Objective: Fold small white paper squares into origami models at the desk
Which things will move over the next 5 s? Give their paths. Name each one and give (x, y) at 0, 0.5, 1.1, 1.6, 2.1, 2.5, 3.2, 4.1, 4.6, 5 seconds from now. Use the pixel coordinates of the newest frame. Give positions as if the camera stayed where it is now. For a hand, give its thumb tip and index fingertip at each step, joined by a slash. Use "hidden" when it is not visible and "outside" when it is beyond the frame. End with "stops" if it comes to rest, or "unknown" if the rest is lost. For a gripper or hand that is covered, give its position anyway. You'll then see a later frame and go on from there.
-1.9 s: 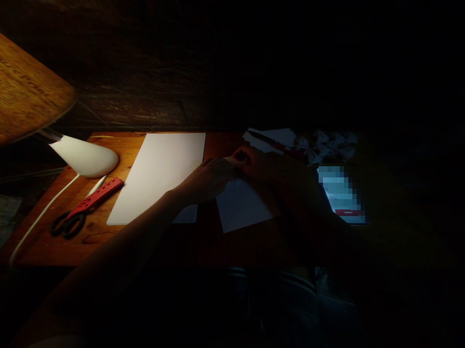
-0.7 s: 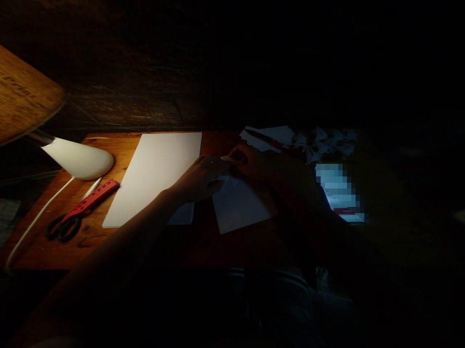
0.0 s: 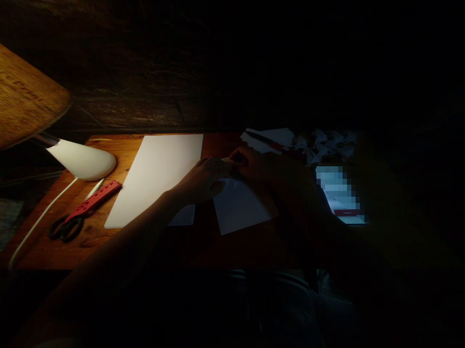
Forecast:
small folded white paper origami piece: (230, 179) (230, 178) (230, 179) (229, 177) (228, 177) (228, 180) (230, 179) (229, 179) (224, 173) (221, 173)
left hand: (221, 184)/(235, 177) (221, 183)/(237, 174) (222, 183)/(234, 177) (220, 183)/(229, 177) (221, 183)/(230, 177) (222, 183)/(232, 178) (222, 183)/(233, 178) (222, 184)/(233, 178) (222, 181)/(228, 168) (219, 181)/(221, 164)

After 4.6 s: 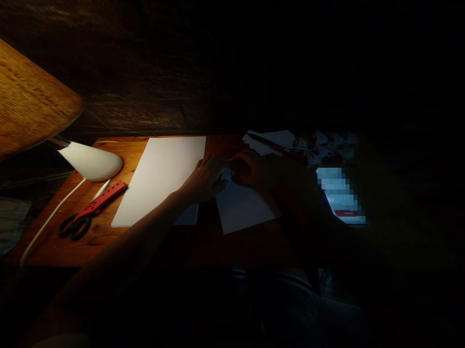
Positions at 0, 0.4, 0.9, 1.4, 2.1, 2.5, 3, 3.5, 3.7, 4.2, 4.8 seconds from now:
left hand: (224, 182)/(230, 169) (222, 182)/(224, 166) (221, 179)/(223, 153) (220, 176)/(219, 176) (224, 175)/(224, 173) (223, 172)/(220, 173) (223, 172)/(219, 172) (222, 167)/(218, 169) (219, 166)/(216, 170) (219, 169)/(218, 167) (224, 177)/(229, 177)
right hand: (234, 179)/(231, 164) (229, 177)/(232, 167) (232, 177)/(233, 164) (230, 179)/(230, 174) (228, 173)/(233, 170) (227, 173)/(230, 167) (230, 170)/(233, 167) (227, 169)/(235, 167) (228, 165)/(235, 167) (233, 165)/(234, 161) (238, 175)/(236, 173)

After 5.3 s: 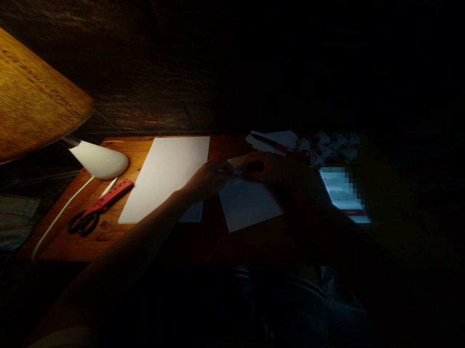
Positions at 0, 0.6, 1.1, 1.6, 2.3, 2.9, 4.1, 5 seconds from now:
small folded white paper origami piece: (237, 173) (238, 175) (242, 178) (241, 180) stops
left hand: (224, 178)/(239, 179) (228, 180)/(241, 179) (234, 187)/(244, 185) stops
right hand: (243, 177)/(239, 172) (244, 170)/(242, 170) (245, 167)/(244, 170) stops

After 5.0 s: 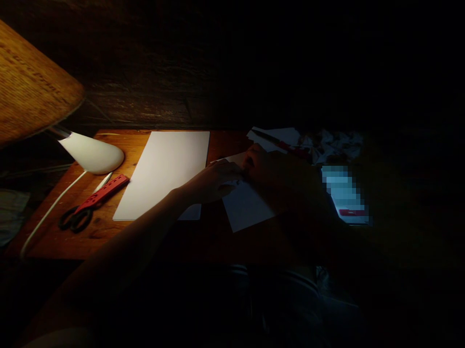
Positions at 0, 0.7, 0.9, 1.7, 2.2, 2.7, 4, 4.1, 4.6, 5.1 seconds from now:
right hand: (245, 164)/(246, 165) (244, 164)/(245, 165) (244, 165)/(244, 163) (243, 165)/(241, 157) stops

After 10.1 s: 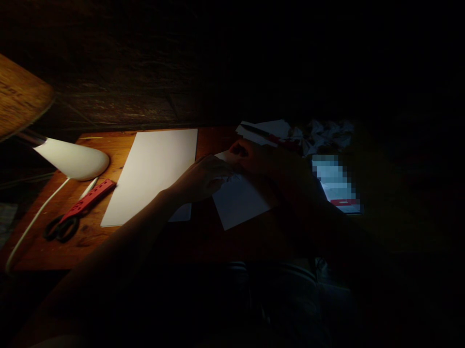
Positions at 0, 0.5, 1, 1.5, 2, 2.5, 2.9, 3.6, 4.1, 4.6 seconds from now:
right hand: (236, 161)/(229, 154) (234, 161)/(230, 153) (232, 163)/(231, 153) (228, 166)/(231, 153) (226, 167)/(230, 154) (225, 169)/(228, 154) (226, 169)/(228, 155) (230, 162)/(230, 153) stops

